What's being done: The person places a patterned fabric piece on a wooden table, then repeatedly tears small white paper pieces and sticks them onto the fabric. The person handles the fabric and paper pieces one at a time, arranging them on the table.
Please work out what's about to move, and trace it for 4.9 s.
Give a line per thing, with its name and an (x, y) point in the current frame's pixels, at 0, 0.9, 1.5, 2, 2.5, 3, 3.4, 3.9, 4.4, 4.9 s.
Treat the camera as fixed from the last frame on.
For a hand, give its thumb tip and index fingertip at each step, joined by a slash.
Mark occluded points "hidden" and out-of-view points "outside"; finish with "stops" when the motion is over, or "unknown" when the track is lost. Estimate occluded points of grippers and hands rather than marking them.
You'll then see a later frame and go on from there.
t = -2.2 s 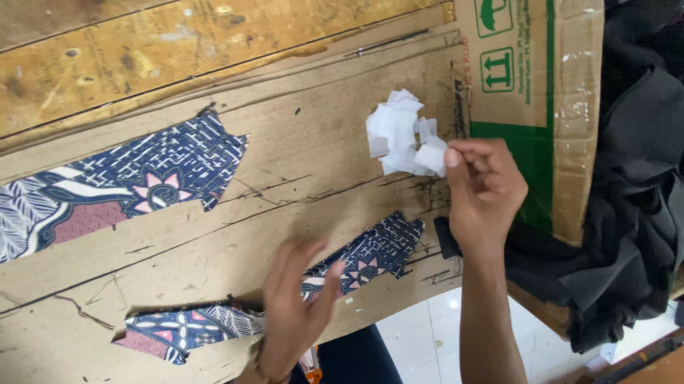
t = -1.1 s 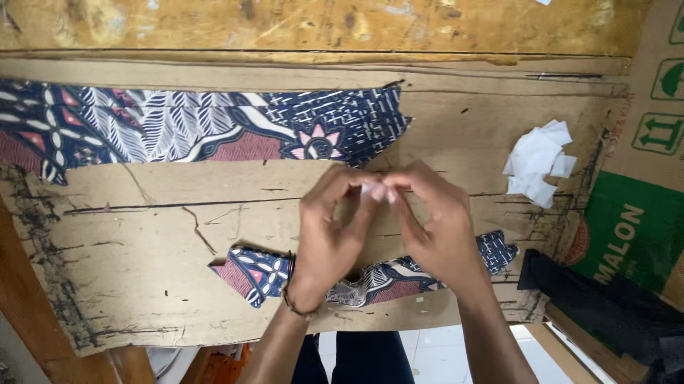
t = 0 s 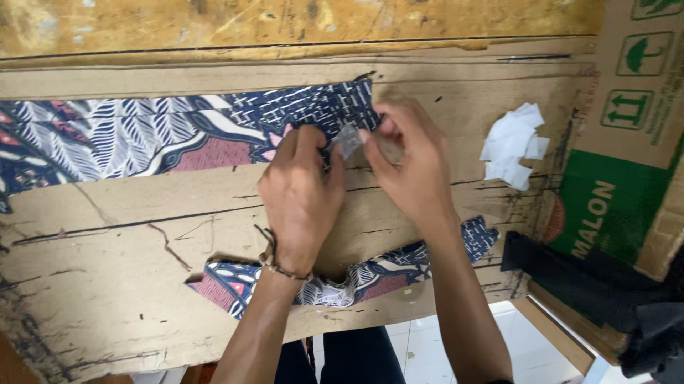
small white paper piece: hidden (387, 202) (270, 227) (180, 260) (112, 253) (91, 253) (45, 216) (4, 181) outside outside
left hand: (336, 148)/(322, 149) (387, 208)/(379, 191) (243, 226)/(259, 224) (134, 259)/(149, 272) (45, 293)/(17, 268) (35, 289)/outside outside outside outside (198, 289)/(180, 276)
right hand: (374, 134)/(383, 110) (398, 210)/(400, 200) (265, 242)/(264, 213) (154, 259)/(146, 256) (94, 265)/(72, 247) (65, 253)/(45, 243) (8, 230)/outside outside (179, 284)/(170, 266) (268, 304)/(260, 280)

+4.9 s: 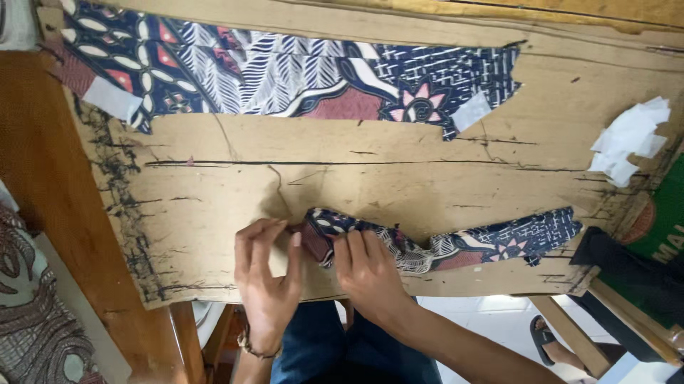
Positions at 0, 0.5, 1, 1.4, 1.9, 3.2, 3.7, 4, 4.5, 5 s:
navy patterned fabric strip: (425, 254) (434, 251) (449, 245) (441, 246) (390, 210) (279, 77) stops
small white paper piece: hidden hidden hidden hidden hidden hidden (667, 172) (588, 182) (464, 158) (496, 129)
left hand: (295, 236)/(283, 221) (325, 287)/(322, 232) (290, 238)/(287, 242) (372, 312)/(359, 271) (220, 224)/(229, 211) (379, 179)/(355, 155) (558, 195)/(556, 168) (560, 196)/(555, 185) (473, 157)/(490, 147) (501, 121)/(530, 83)
right hand: (349, 262)/(346, 238) (352, 273)/(349, 255) (380, 282)/(383, 273) (376, 294)/(376, 283) (484, 239)/(468, 227) (616, 152)/(654, 149) (660, 167)/(680, 157) (596, 194)/(617, 175) (485, 179)/(513, 148) (501, 133)/(531, 111)

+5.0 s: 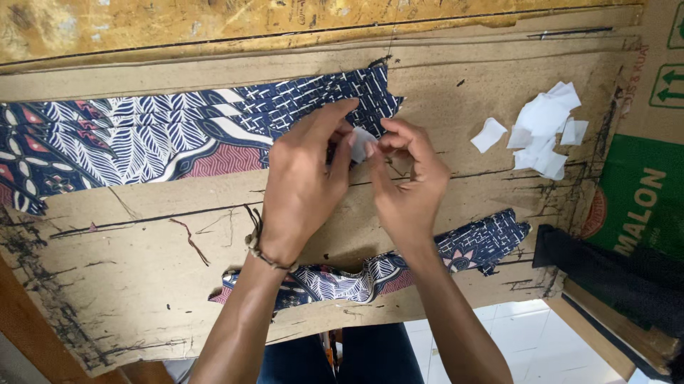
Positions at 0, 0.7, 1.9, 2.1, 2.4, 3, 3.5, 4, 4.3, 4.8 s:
navy patterned fabric strip: (361, 281) (361, 281) (361, 281) (361, 281) (361, 281) (361, 281) (361, 281) (361, 281) (361, 281) (382, 266)
small white paper piece: (488, 134) (495, 133) (212, 211) (160, 197) (80, 237) (35, 192) (47, 187) stops
small white paper piece: hidden hidden (236, 244) (208, 242) (214, 241) stops
left hand: (348, 138)/(353, 101) (362, 138)/(361, 113) (171, 243)/(186, 259) (158, 255)/(148, 261) (54, 261)/(22, 241) (0, 213)/outside (4, 219)/outside (208, 268)/(173, 248) (213, 258)/(182, 241) (291, 313)/(278, 291)
right hand: (368, 147)/(381, 122) (491, 142)/(516, 111) (203, 208)/(209, 209) (140, 208)/(145, 204) (53, 248)/(37, 241) outside (50, 220)/(24, 211) (259, 306)/(262, 282) (278, 306)/(270, 286) (295, 313)/(285, 296)

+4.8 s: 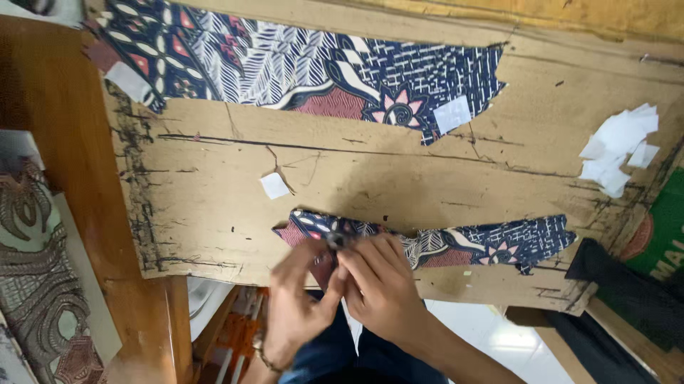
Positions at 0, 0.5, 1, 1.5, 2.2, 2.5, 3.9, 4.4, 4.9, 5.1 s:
navy patterned fabric strip: (419, 247) (460, 239) (284, 123) (265, 94) (260, 82) stops
small white paper piece: (275, 186) (275, 186) (275, 186) (275, 186) (292, 191) (402, 171) (426, 130) (427, 131) (433, 125) (433, 125)
left hand: (341, 266)/(331, 243) (311, 274)/(313, 263) (50, 93)/(45, 83) (77, 88)/(10, 66) (298, 189)/(298, 186) (404, 181)/(404, 177) (438, 133)/(433, 125) (433, 136)/(436, 127) (358, 174)/(364, 157) (271, 214)/(261, 201)
right hand: (344, 268)/(342, 248) (508, 259)/(498, 240) (439, 128)/(440, 109) (438, 121)/(459, 85) (438, 222)/(449, 201) (429, 190)/(426, 170) (451, 134)/(462, 137) (451, 132)/(466, 134) (377, 262)/(379, 245) (316, 272)/(316, 246)

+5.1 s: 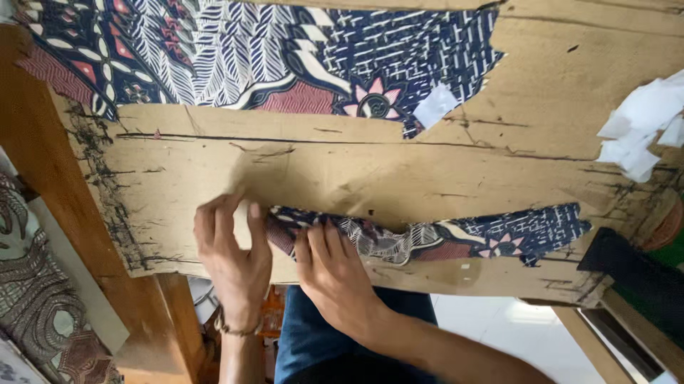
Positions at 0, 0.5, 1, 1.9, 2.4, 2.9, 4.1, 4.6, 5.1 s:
navy patterned fabric strip: (406, 242) (402, 238) (378, 245) (443, 239) stops
small white paper piece: hidden hidden hidden outside outside (539, 176) (128, 65) (111, 73) (113, 70)
left hand: (256, 201)/(244, 187) (224, 233)/(213, 215) (287, 270)/(292, 253) (331, 203)/(314, 183) (614, 212)/(605, 185) (630, 176)/(636, 171) (79, 111)/(28, 82) (110, 113)/(57, 80) (122, 114)/(69, 87)
right hand: (309, 262)/(308, 234) (292, 244)/(288, 224) (318, 265)/(320, 227) outside outside (639, 182)/(644, 172) (22, 52)/outside (32, 63)/outside (54, 65)/outside

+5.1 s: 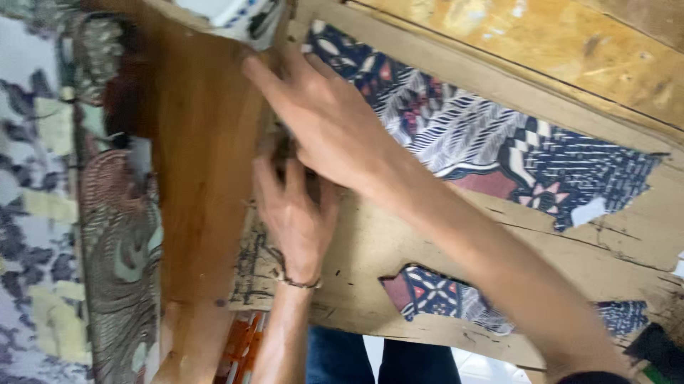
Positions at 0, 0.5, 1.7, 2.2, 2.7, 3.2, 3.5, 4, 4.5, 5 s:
navy patterned fabric strip: (497, 315) (510, 317) (489, 272) (414, 167) (462, 161) stops
small white paper piece: hidden hidden hidden hidden hidden hidden outside outside (547, 277) (539, 267)
left hand: (325, 172)/(297, 143) (366, 222)/(353, 211) (378, 261)/(391, 258) (264, 131)/(255, 127) (379, 188)/(347, 170) outside outside outside (547, 279)/(544, 284) (512, 279)/(493, 291)
right hand: (299, 125)/(249, 54) (435, 315)/(448, 291) (603, 306)/(598, 293) (572, 225)/(569, 223) outside outside outside outside (559, 286)/(554, 285) (560, 274)/(555, 267)

